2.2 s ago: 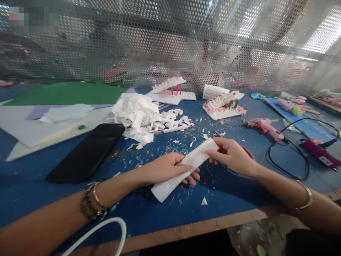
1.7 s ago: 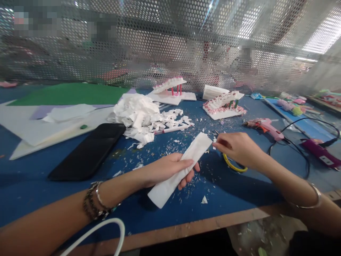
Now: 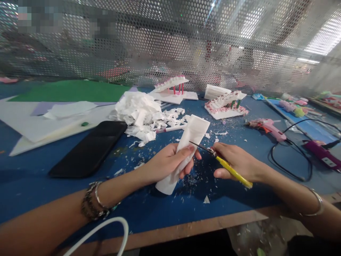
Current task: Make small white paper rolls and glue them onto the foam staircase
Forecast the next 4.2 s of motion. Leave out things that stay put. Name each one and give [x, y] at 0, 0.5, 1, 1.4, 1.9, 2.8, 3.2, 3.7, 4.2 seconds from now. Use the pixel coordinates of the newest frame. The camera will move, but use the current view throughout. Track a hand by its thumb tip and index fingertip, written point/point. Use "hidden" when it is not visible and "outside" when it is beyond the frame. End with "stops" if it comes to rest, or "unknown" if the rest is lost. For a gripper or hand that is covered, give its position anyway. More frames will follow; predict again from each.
white paper strip: [183, 153] [184, 153] [183, 154] [181, 154] [180, 159] [177, 169] [184, 174] [198, 162] [189, 145]
scissors with red and yellow handles: [222, 161] [221, 159] [220, 159] [219, 158] [219, 161] [221, 155] [224, 143] [241, 133] [236, 144]
left hand: [196, 147]/[198, 161] [196, 148]/[200, 163] [195, 147]/[203, 157] [194, 146]/[203, 154] [198, 152]/[187, 183] [197, 150]/[207, 158] [203, 157]/[196, 187] [206, 164]/[205, 174] [194, 145]/[197, 156]
right hand: [211, 175]/[213, 158] [214, 171]/[221, 165] [212, 170]/[223, 167] [211, 168]/[225, 168] [211, 173]/[221, 169] [210, 161]/[228, 167] [210, 163]/[222, 156] [217, 146]/[232, 144] [236, 157]/[228, 150]

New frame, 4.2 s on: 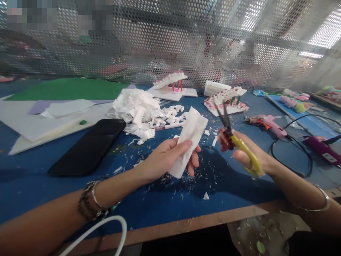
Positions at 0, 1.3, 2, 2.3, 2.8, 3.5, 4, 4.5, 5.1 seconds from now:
white paper strip: [188, 142] [186, 149] [184, 162] [196, 172] [201, 153] [185, 126] [187, 129] [193, 135] [194, 137]
scissors with red and yellow handles: [235, 140] [222, 157] [221, 157] [226, 141] [242, 129] [219, 155] [217, 155] [218, 159] [219, 159]
left hand: [193, 142]/[196, 153] [193, 144]/[191, 157] [196, 151]/[194, 164] [206, 159]/[199, 174] [204, 159]/[199, 169] [188, 135]/[193, 141] [189, 137]/[191, 149] [195, 146]/[189, 160] [195, 147]/[189, 162]
right hand: [236, 154]/[228, 147] [212, 168]/[230, 166] [211, 165]/[229, 166] [207, 163]/[222, 155] [218, 145]/[232, 145] [208, 176]/[214, 152] [209, 181]/[211, 152] [214, 183]/[212, 161] [213, 180]/[217, 164]

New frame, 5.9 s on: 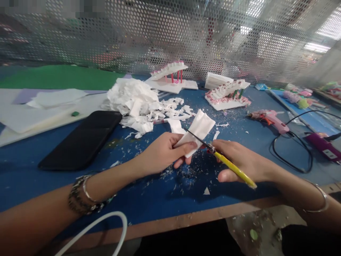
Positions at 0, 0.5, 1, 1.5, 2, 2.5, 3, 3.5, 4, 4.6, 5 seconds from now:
white paper strip: [194, 134] [189, 145] [190, 139] [199, 151] [204, 155] [203, 155] [213, 148] [208, 171] [207, 141] [206, 142] [212, 152]
scissors with red and yellow handles: [220, 156] [221, 155] [215, 133] [218, 130] [218, 130] [218, 130] [218, 130] [215, 133] [214, 121] stops
left hand: [195, 145]/[188, 159] [196, 147]/[187, 162] [193, 142]/[199, 132] [197, 141]/[204, 140] [196, 146]/[188, 151] [197, 146]/[189, 164] [190, 149]/[178, 158] [183, 163]/[170, 173] [190, 143]/[191, 155] [199, 158]/[194, 145] [204, 170]/[200, 160]
right hand: [214, 179]/[215, 160] [207, 162]/[227, 162] [219, 134]/[221, 130] [210, 153]/[205, 152] [221, 159]/[210, 146] [211, 161]/[202, 151] [235, 139]/[235, 141] [224, 137]/[223, 135] [219, 115]/[219, 114] [213, 144]/[213, 146] [208, 162]/[209, 159]

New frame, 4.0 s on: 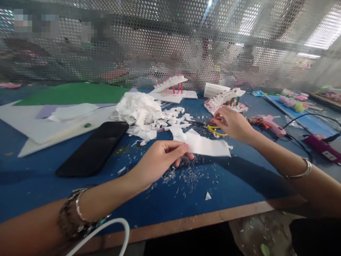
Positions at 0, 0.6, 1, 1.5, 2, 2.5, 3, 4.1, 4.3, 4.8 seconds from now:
white paper strip: [205, 146] [205, 147] [212, 156] [216, 148] [217, 147] [217, 147] [217, 147] [213, 146] [211, 146] [202, 141]
left hand: [190, 147]/[191, 159] [199, 161]/[194, 150] [204, 173]/[200, 164] [202, 165]/[200, 166] [202, 162]/[198, 165] [198, 163]/[201, 163] [201, 164]/[201, 163] [204, 163]/[203, 160] [202, 162]/[204, 162] [197, 165]/[210, 144]
right hand: [216, 121]/[217, 120] [211, 148]/[211, 150] [208, 165]/[209, 163] [209, 164]/[208, 166] [207, 164]/[210, 166] [207, 167]/[205, 166] [209, 166]/[208, 167] [208, 159]/[206, 162] [210, 160]/[208, 162] [216, 158]/[212, 159]

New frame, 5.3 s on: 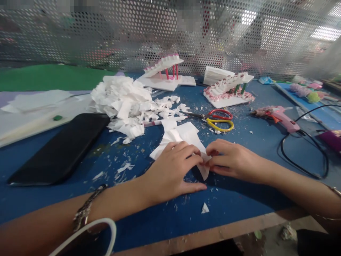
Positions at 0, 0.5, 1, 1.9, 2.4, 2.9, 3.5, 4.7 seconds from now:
white paper strip: [194, 144] [192, 140] [192, 140] [192, 140] [192, 138] [193, 141] [192, 139] [190, 134]
left hand: [206, 187]/[202, 165] [206, 167]/[201, 170] [200, 165]/[199, 163] [204, 168]/[202, 169] [202, 164]/[202, 165] [199, 171]/[201, 168] [205, 165]/[198, 166] [204, 167]/[197, 162]
right hand: [212, 168]/[209, 169] [209, 165]/[212, 168] [208, 164]/[209, 165] [210, 164]/[209, 167] [208, 161]/[209, 163] [211, 164]/[208, 165] [207, 163]/[208, 165] [208, 159]/[208, 161]

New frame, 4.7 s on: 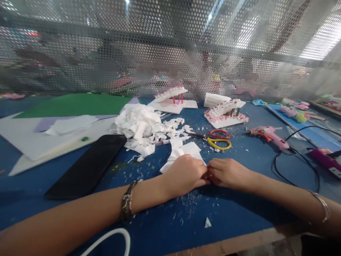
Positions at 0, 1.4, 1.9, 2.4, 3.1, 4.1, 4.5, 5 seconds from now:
white paper strip: [193, 152] [201, 143] [202, 143] [205, 145] [202, 145] [203, 149] [203, 146] [200, 143]
left hand: [206, 183]/[200, 178] [197, 136]/[201, 139] [200, 142]/[199, 143] [198, 136]/[200, 137] [199, 137]/[196, 139] [201, 143]/[201, 143] [198, 135]/[198, 137] [199, 138]/[200, 141]
right hand: [209, 176]/[210, 177] [208, 138]/[199, 137] [202, 136]/[204, 138] [204, 133]/[204, 134] [201, 134]/[202, 136] [204, 140]/[207, 140] [203, 142]/[199, 138] [207, 142]/[201, 144]

